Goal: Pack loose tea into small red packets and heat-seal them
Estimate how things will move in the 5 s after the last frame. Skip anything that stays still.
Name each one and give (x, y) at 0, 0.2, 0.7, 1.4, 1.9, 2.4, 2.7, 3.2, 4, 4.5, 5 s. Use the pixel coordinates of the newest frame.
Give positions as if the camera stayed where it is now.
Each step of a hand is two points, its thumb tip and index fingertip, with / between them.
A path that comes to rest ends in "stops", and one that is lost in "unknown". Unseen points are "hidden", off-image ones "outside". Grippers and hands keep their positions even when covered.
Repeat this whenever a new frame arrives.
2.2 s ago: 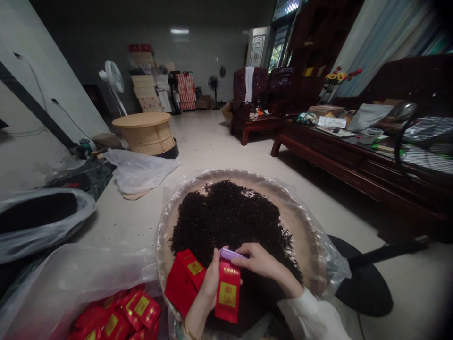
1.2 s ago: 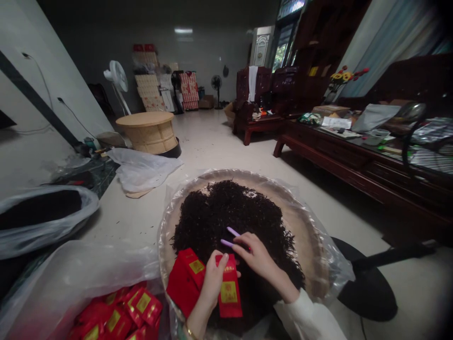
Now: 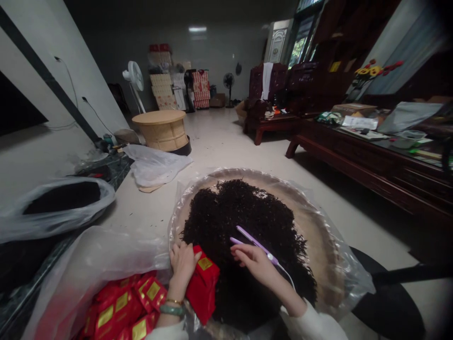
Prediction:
small red tea packet: (204, 263) (204, 264) (226, 278) (217, 300) (230, 281) (233, 268) (224, 260) (193, 245) (209, 241) (231, 246) (229, 246)
handful of dark tea leaves: hidden hidden hidden hidden hidden hidden hidden hidden (234, 251) (253, 230) (240, 233)
left hand: (198, 252)/(193, 248) (198, 252)/(194, 244) (219, 256)/(218, 262) (231, 274)/(223, 283) (250, 302)/(244, 271) (228, 274)/(234, 253) (216, 266)/(224, 248) (195, 245)/(191, 233) (212, 243)/(208, 231) (231, 249)/(229, 234) (230, 249)/(226, 233)
right hand: (233, 251)/(228, 251) (244, 254)/(237, 253) (221, 272)/(212, 255) (222, 289)/(223, 291) (224, 281)/(225, 290) (237, 253)/(223, 265) (231, 242)/(214, 259) (202, 255)/(202, 235) (230, 254)/(227, 250) (264, 214)/(253, 216) (260, 220)/(235, 220)

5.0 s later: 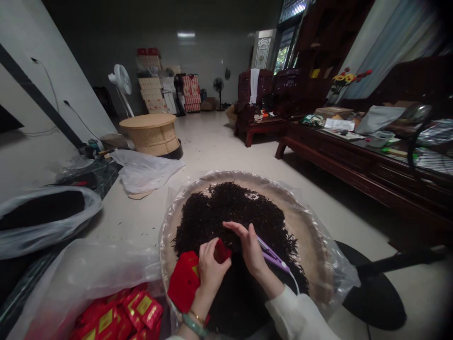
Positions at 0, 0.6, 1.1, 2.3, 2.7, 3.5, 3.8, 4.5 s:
small red tea packet: (222, 251) (220, 253) (222, 255) (231, 268) (231, 267) (233, 269) (231, 271) (240, 286)
left hand: (223, 254)/(219, 238) (222, 254)/(218, 240) (223, 257)/(219, 241) (240, 273)/(235, 252) (225, 254)/(235, 252) (242, 282)/(237, 263) (243, 281)/(237, 266) (235, 271)/(247, 272)
right hand: (250, 223)/(226, 225) (231, 249)/(222, 240) (232, 252)/(223, 256) (228, 250)/(233, 253) (229, 251)/(234, 256) (239, 248)/(238, 251) (243, 234)/(240, 228) (224, 252)/(237, 258)

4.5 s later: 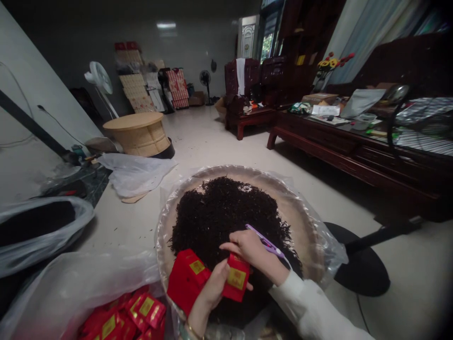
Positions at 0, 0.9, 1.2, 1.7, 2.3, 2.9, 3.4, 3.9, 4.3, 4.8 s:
purple heat sealer: (267, 244) (259, 235) (247, 251) (237, 256) (239, 251) (238, 254) (239, 255) (237, 255) (237, 251) (242, 233)
small red tea packet: (236, 278) (228, 277) (233, 278) (234, 287) (234, 288) (232, 282) (234, 285) (233, 287) (231, 283) (228, 277)
left hand: (229, 265)/(243, 264) (223, 254)/(234, 254) (230, 258)/(238, 257) (234, 265)/(236, 265) (227, 263)/(234, 264) (225, 251)/(231, 245) (229, 250)/(236, 247) (228, 249)/(235, 248) (224, 249)/(238, 252) (215, 248)/(236, 256)
right hand: (219, 247)/(232, 251) (254, 242)/(252, 230) (244, 265)/(241, 249) (232, 260)/(235, 266) (236, 253)/(234, 255) (232, 259)/(234, 264) (233, 260)/(234, 265) (232, 260)/(232, 265) (230, 255)/(230, 259) (234, 237)/(234, 235)

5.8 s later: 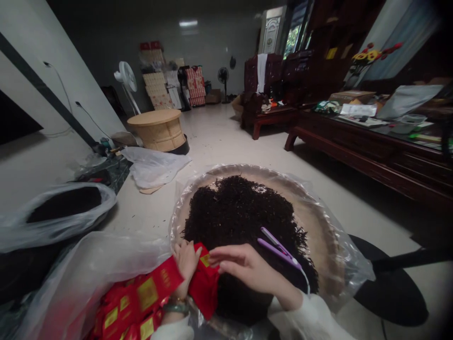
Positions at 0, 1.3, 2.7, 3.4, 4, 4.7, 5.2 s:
small red tea packet: (205, 259) (226, 306) (243, 259) (225, 249) (206, 241) (214, 239) (231, 242)
handful of dark tea leaves: hidden hidden hidden hidden hidden (241, 240) (252, 227)
left hand: (198, 249)/(194, 243) (241, 275)/(231, 279) (234, 263)/(240, 249) (218, 258)/(224, 239) (209, 243)/(203, 229) (215, 244)/(211, 230) (228, 249)/(225, 231)
right hand: (221, 259)/(212, 252) (224, 300)/(232, 280) (237, 261)/(228, 264) unknown

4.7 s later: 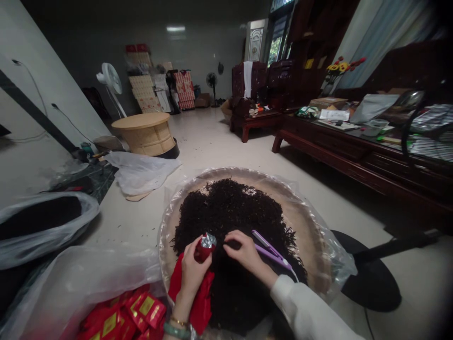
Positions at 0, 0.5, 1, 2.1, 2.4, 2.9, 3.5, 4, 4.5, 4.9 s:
small red tea packet: (205, 247) (222, 248) (222, 248) (219, 250) (215, 252) (218, 254) (225, 261) (229, 264) (236, 285) (236, 287)
handful of dark tea leaves: (232, 246) (243, 232) (231, 234) (222, 243) hidden hidden hidden hidden hidden hidden
left hand: (206, 252)/(202, 237) (220, 256)/(217, 237) (221, 253)/(218, 236) (222, 253)/(214, 237) (220, 251)/(210, 236) (224, 257)/(214, 240) (227, 266)/(227, 254) (235, 270)/(230, 251) (243, 273)/(235, 259) (247, 280)/(241, 269)
right hand: (224, 246)/(224, 244) (251, 215)/(242, 218) (247, 214)/(227, 221) (228, 245)/(221, 240) (235, 234)/(230, 228) (224, 253)/(219, 247) (221, 276)/(228, 271) (227, 266)/(227, 272) (219, 257)/(231, 257) (222, 249)/(232, 255)

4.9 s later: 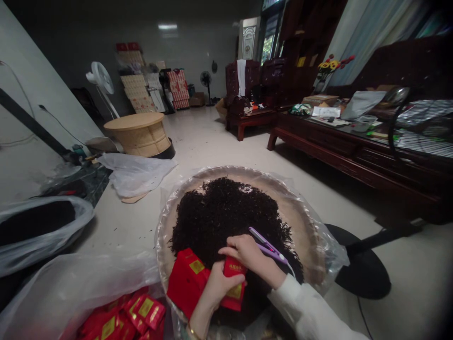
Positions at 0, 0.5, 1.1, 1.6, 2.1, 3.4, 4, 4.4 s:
purple heat sealer: (267, 246) (258, 241) (263, 242) (263, 242) (263, 242) (263, 242) (258, 241) (247, 244)
small red tea packet: (234, 284) (227, 277) (235, 283) (233, 277) (225, 269) (235, 279) (226, 266) (229, 269)
left hand: (245, 276)/(239, 266) (236, 280)/(235, 265) (243, 300)/(228, 249) (239, 292)/(224, 244) (236, 275)/(210, 238) (249, 285)/(239, 266) (239, 270)/(234, 260) (242, 274)/(236, 265)
right hand: (219, 247)/(230, 253) (255, 249)/(252, 232) (241, 282)/(234, 282) (241, 268)/(234, 271) (229, 260)/(225, 251) (220, 252)/(233, 255) (257, 249)/(255, 233) (245, 253)/(239, 241)

